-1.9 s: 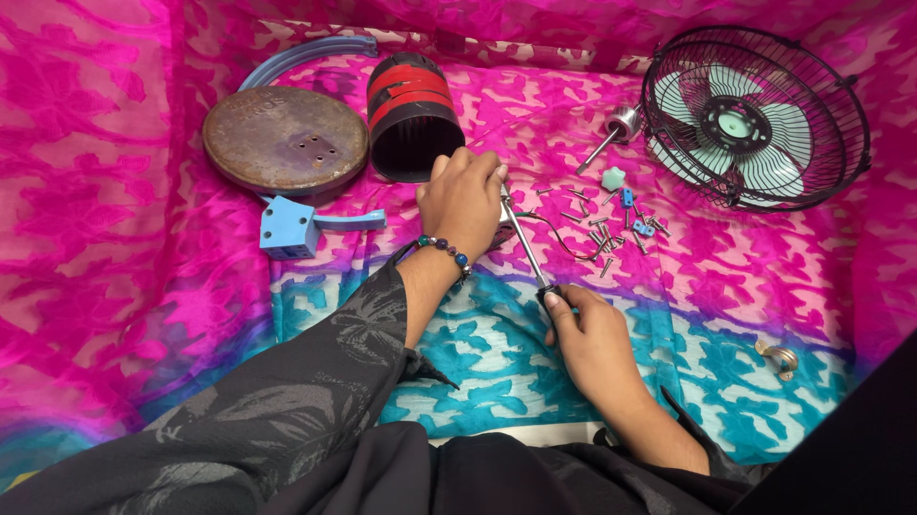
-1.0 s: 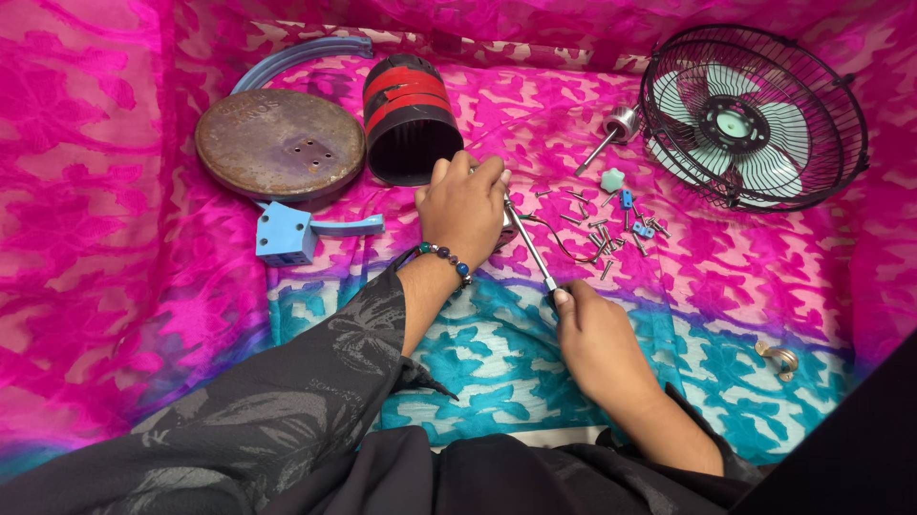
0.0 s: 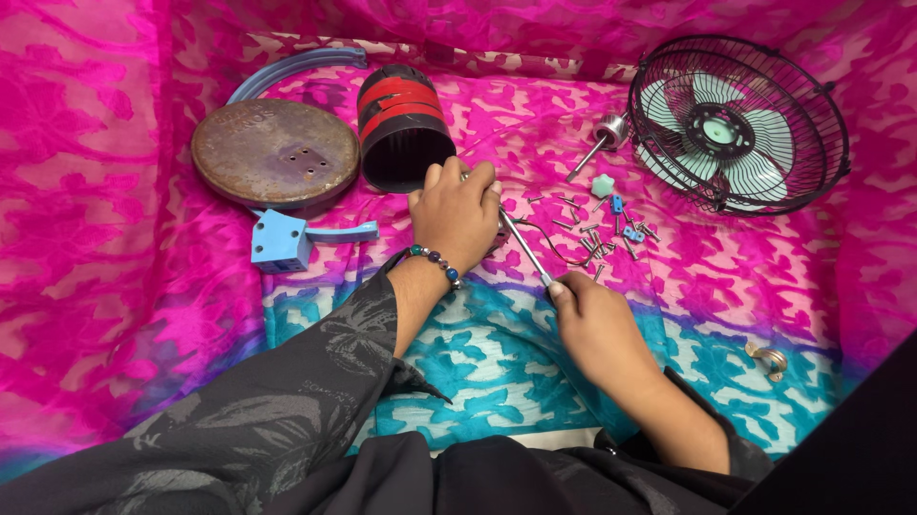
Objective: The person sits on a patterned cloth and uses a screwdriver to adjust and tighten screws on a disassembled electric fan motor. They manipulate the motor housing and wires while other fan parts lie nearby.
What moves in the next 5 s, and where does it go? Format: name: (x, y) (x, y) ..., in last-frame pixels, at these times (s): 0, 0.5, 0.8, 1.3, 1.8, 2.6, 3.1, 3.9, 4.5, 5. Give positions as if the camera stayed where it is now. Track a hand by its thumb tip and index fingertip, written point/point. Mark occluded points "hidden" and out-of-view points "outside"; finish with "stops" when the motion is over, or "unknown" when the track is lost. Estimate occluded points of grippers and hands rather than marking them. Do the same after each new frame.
black-handled screwdriver: (550, 285) (547, 292) (549, 290) (539, 294) (557, 286) (549, 294) (567, 284) (545, 288) (614, 255) (601, 263)
metal fan motor with wires: (477, 213) (476, 208) (474, 209) (475, 206) (477, 207) (474, 207) (478, 213) (476, 209) (467, 206) (458, 208)
left hand: (497, 189)/(493, 185) (498, 188)/(489, 186) (497, 190)/(490, 187) (500, 190)/(492, 185) (501, 193)/(493, 187) (497, 193)/(489, 189) (515, 217)/(497, 187) (504, 209)/(493, 183) (509, 216)/(483, 164) (487, 235)/(473, 196)
right hand: (553, 281)/(552, 296) (563, 271)/(533, 301) (538, 298)/(567, 312) (551, 276)/(537, 314) (543, 297)/(571, 324) (561, 276)/(534, 313) (559, 287)/(576, 292) (559, 275)/(530, 295) (613, 273)/(623, 240) (630, 241)/(639, 240)

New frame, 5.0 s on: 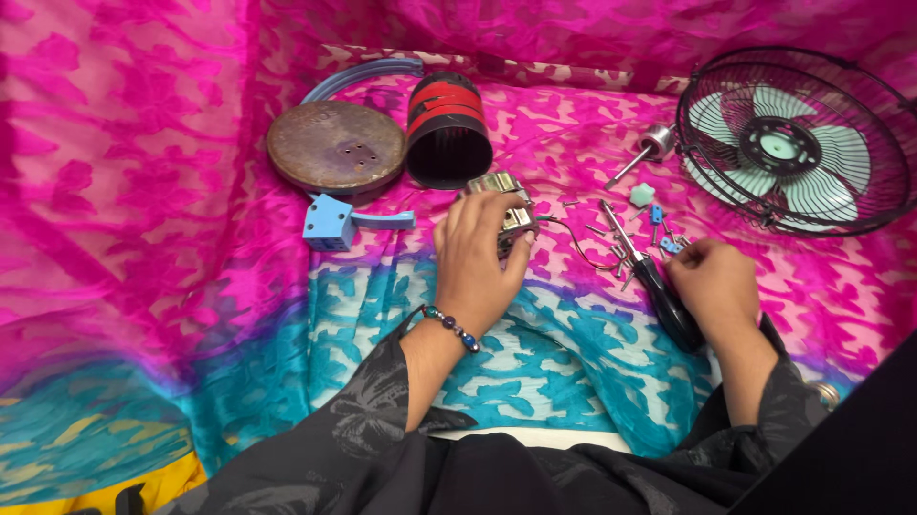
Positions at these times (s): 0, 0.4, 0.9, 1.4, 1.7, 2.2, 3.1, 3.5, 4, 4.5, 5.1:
metal fan motor with wires: (503, 210) (501, 214) (479, 240) stops
small metal screw: hidden hidden (539, 292) (516, 288) (516, 277) (516, 253) (521, 236) (487, 265) (550, 184) (546, 196) (536, 205)
left hand: (528, 240)/(519, 201) (500, 237)/(493, 205) (533, 294)/(530, 285) (500, 280)/(495, 289) (504, 266)/(503, 279) (511, 251)/(509, 264) (517, 236)/(500, 221) (471, 201)/(500, 208) (428, 185)/(511, 195) (459, 182)/(514, 196) (526, 202)/(537, 181)
right hand: (676, 262)/(685, 262) (699, 249)/(714, 253) (546, 294)/(540, 310) (529, 277)/(519, 308) (525, 263)/(513, 302) (522, 257)/(513, 271) (526, 240)/(534, 273) (503, 264)/(500, 264) (564, 189)/(577, 214) (562, 198)/(573, 219) (544, 206)/(559, 220)

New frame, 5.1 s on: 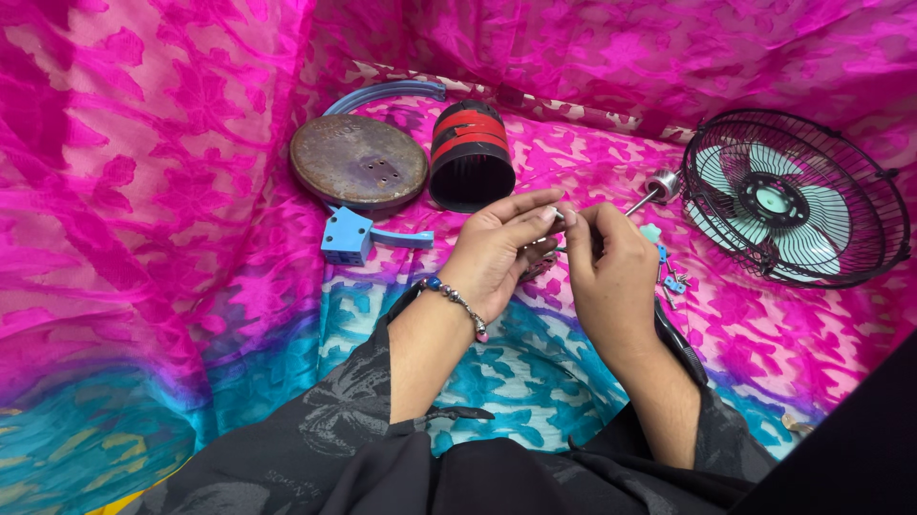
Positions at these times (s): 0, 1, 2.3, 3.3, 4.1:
small metal screw: (559, 215) (548, 220) (529, 279) (524, 263) (489, 256)
left hand: (549, 211)/(559, 194) (543, 220)/(540, 217) (519, 270)/(523, 285) (514, 258)/(523, 254) (498, 248)/(482, 271)
right hand: (568, 215)/(580, 230) (550, 215)/(546, 235) (539, 283)/(543, 280) (536, 264)/(540, 256) (500, 265)/(491, 250)

